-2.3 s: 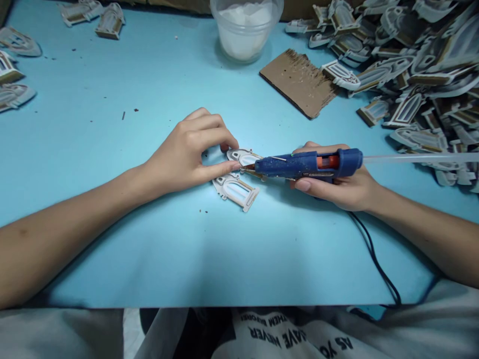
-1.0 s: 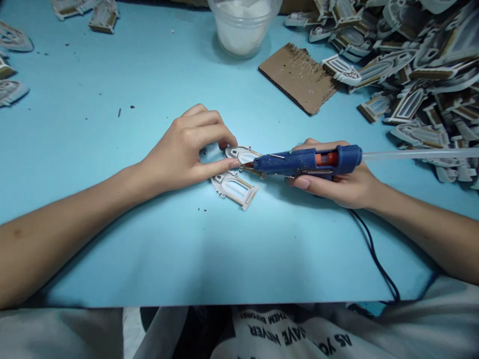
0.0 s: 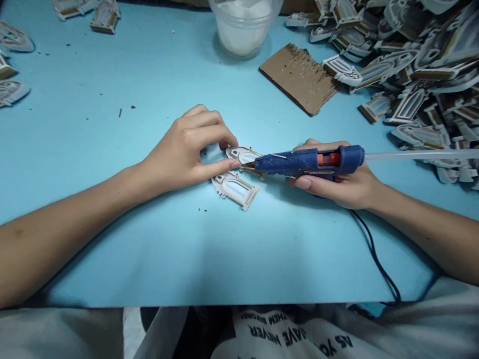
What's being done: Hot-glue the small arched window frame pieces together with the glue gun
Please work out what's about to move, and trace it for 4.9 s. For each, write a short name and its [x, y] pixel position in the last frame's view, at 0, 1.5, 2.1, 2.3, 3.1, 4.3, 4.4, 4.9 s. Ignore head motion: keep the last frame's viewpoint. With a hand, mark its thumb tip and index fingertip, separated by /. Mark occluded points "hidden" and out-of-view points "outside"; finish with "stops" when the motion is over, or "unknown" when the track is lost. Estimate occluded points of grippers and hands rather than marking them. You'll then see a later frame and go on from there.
blue hot glue gun: [310, 163] [313, 161] [318, 158] [322, 155] [336, 142] stops
right hand: [285, 185]/[286, 181] [290, 182]/[292, 179] [295, 177]/[295, 178] [294, 174]/[294, 176] [312, 162]/[302, 173] stops

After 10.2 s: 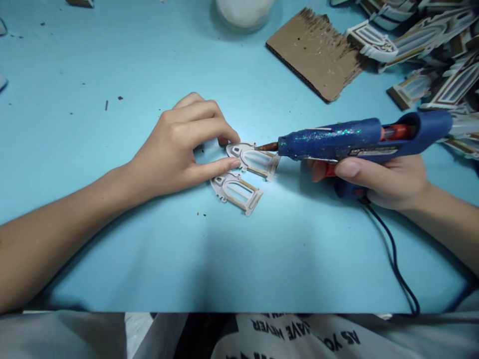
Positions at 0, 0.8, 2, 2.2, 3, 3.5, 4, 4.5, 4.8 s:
blue hot glue gun: [362, 141] hidden [366, 145] [366, 146] [367, 150] [366, 149] [367, 147] [371, 137] [376, 134]

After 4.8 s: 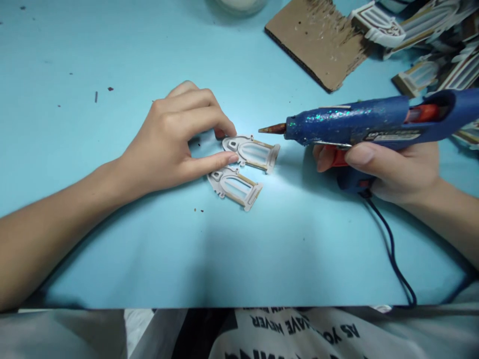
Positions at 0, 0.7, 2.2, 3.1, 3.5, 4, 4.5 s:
blue hot glue gun: [383, 123] [386, 115] [358, 142] [352, 147] [350, 146] [358, 142] [357, 144]
white and gold arched window frame piece: [251, 153] [246, 159] [268, 161] [270, 159] [270, 159] [268, 161] [273, 160]
white and gold arched window frame piece: [235, 186] [235, 186] [235, 186] [235, 186] [235, 186] [235, 186] [249, 203]
left hand: [235, 156]/[230, 145] [222, 160]/[241, 149] [242, 176]/[251, 152] [246, 160]/[250, 153] [246, 157]/[250, 152] [245, 158]/[248, 154] [245, 192]/[254, 161]
right hand: [341, 154]/[314, 160] [344, 147]/[335, 153] [318, 171]/[328, 173] [317, 172]/[327, 171] [316, 172]/[332, 171] [335, 168]/[324, 171] [331, 169]/[333, 175]

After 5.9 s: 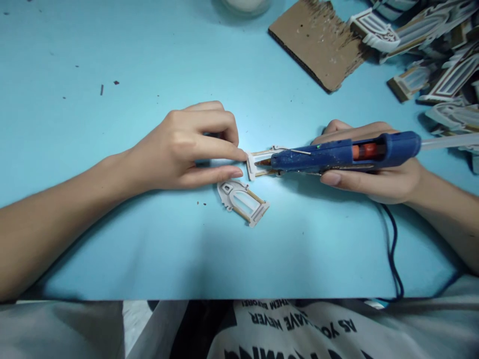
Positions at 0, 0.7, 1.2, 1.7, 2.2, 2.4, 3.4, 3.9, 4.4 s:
blue hot glue gun: [342, 156] [356, 142] [351, 148] [353, 148] [350, 148] [350, 149] hidden hidden [346, 150]
left hand: [242, 179]/[244, 166] [240, 181]/[245, 164] [238, 182]/[247, 165] [238, 192]/[238, 169] [238, 188]/[235, 169] [237, 189]/[236, 170] [239, 188]/[238, 170] [240, 184]/[239, 169] [244, 184]/[237, 167]
right hand: [307, 178]/[307, 172] [329, 166]/[315, 168] [322, 173]/[327, 176] [323, 173]/[327, 177] [323, 174]/[331, 174] [320, 174]/[327, 176] unknown

